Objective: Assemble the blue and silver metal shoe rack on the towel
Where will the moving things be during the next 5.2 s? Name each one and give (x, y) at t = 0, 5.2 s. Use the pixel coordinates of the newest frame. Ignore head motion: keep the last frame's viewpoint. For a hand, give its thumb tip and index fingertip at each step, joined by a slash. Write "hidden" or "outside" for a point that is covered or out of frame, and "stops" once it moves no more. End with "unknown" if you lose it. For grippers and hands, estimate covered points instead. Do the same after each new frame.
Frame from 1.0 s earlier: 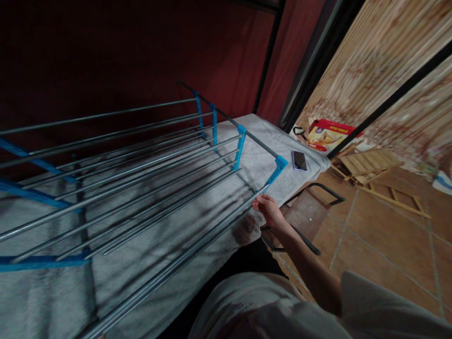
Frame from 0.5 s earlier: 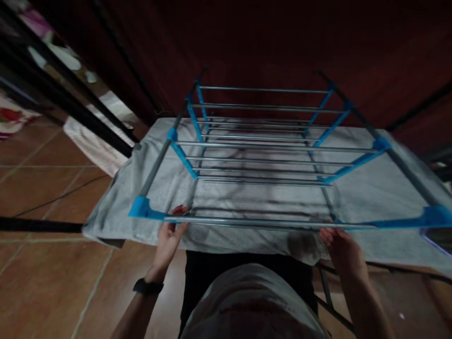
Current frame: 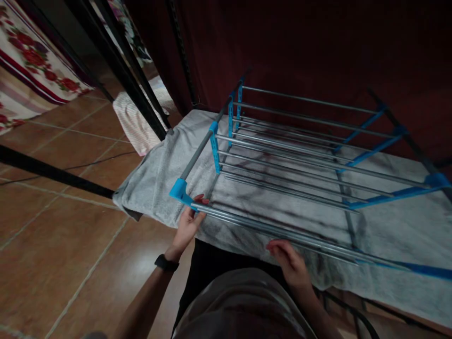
blue and silver metal shoe rack: (286, 165) (297, 169)
left hand: (206, 210)/(203, 198) (210, 211)/(208, 206)
right hand: (276, 249)/(269, 245) (247, 228)/(247, 226)

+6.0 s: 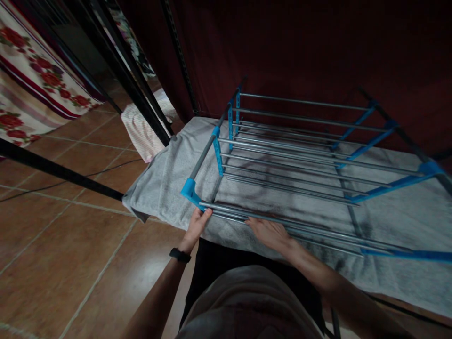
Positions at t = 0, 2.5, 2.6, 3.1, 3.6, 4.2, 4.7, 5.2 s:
blue and silver metal shoe rack: (291, 165) (293, 169) (294, 167) (284, 162) (283, 157) (285, 156) stops
silver metal rod: (288, 223) (290, 224) (289, 224) (278, 222) (277, 218) stops
left hand: (212, 209)/(209, 210) (202, 207)/(208, 201) (198, 212)/(199, 206) (271, 245)/(280, 237) (291, 233)/(299, 230) (291, 230)/(295, 227) (288, 230)/(295, 227) (289, 230)/(291, 229)
right hand: (249, 224)/(248, 224) (247, 231)/(238, 221) (259, 242)/(245, 235) (338, 259)/(328, 254) (367, 256)/(367, 243) (361, 250)/(362, 242) (361, 257)/(358, 244) (359, 252)/(360, 242)

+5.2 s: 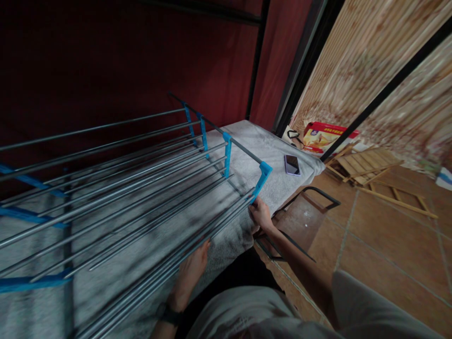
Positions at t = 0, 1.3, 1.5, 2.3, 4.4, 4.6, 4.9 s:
blue and silver metal shoe rack: (150, 188) (149, 191) (149, 191) (148, 192) (164, 195) (160, 195) (139, 197)
silver metal rod: (189, 246) (189, 247) (190, 246) (190, 247) (189, 250) (190, 248) (173, 261)
left hand: (206, 245)/(210, 239) (208, 249)/(205, 241) (203, 251)/(202, 244) (202, 251)/(202, 244) (178, 284)/(177, 279) (178, 300)/(184, 282) (188, 281)/(203, 258)
right hand: (252, 208)/(249, 200) (252, 208)/(249, 202) (252, 208)/(248, 202) (251, 209)/(249, 204) (254, 210)/(257, 207) (252, 210)/(254, 206) (249, 206)/(249, 199)

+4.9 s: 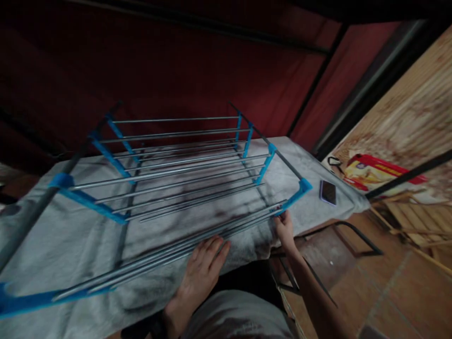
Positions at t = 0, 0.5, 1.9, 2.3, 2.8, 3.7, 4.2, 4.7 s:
silver metal rod: (205, 236) (218, 230) (221, 226) (220, 227) (209, 235) (197, 243) (186, 252) (185, 251)
left hand: (212, 259)/(228, 245) (264, 216)/(266, 205) (281, 206)/(283, 203) (281, 206)/(283, 204) (256, 219)/(260, 211) (261, 221)/(262, 218) (265, 236)/(274, 223) (198, 278)/(212, 262)
right hand: (275, 216)/(276, 211) (288, 205)/(290, 196) (287, 204)/(286, 197) (287, 204)/(287, 197) (288, 205)/(288, 197) (288, 207)/(291, 198) (287, 208)/(291, 197) (257, 201)/(254, 197)

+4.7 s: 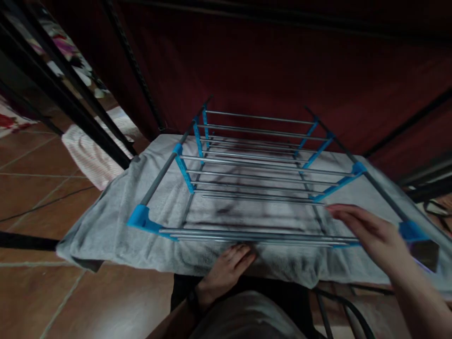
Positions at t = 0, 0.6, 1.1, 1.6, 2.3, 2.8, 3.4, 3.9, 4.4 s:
silver metal rod: (254, 199) (257, 202) (249, 204) (241, 214) (261, 230) (247, 221) (249, 224) (253, 227) (253, 225)
left hand: (238, 265)/(253, 258) (225, 258)/(240, 251) (226, 256)/(240, 250) (226, 258)/(242, 252) (236, 256)/(251, 246) (225, 234)/(240, 222) (221, 233)/(238, 222) stops
right hand: (337, 221)/(328, 214) (258, 206)/(252, 206) (257, 205)/(254, 206) (256, 215)/(250, 214) (274, 230)/(261, 224) (264, 229)/(250, 222) (269, 232)/(259, 222) (285, 233)/(275, 220) (283, 232)/(274, 218)

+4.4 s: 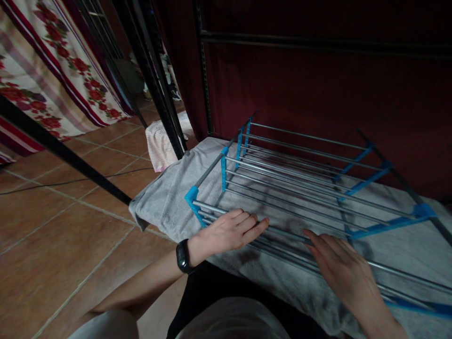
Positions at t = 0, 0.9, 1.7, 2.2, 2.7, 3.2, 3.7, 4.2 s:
silver metal rod: (281, 232) (296, 232) (298, 232) (300, 232) (302, 233) (298, 232) stops
left hand: (249, 227)/(268, 222) (237, 218)/(268, 219) unknown
right hand: (311, 249)/(303, 232) (398, 273)/(404, 251) outside outside unknown

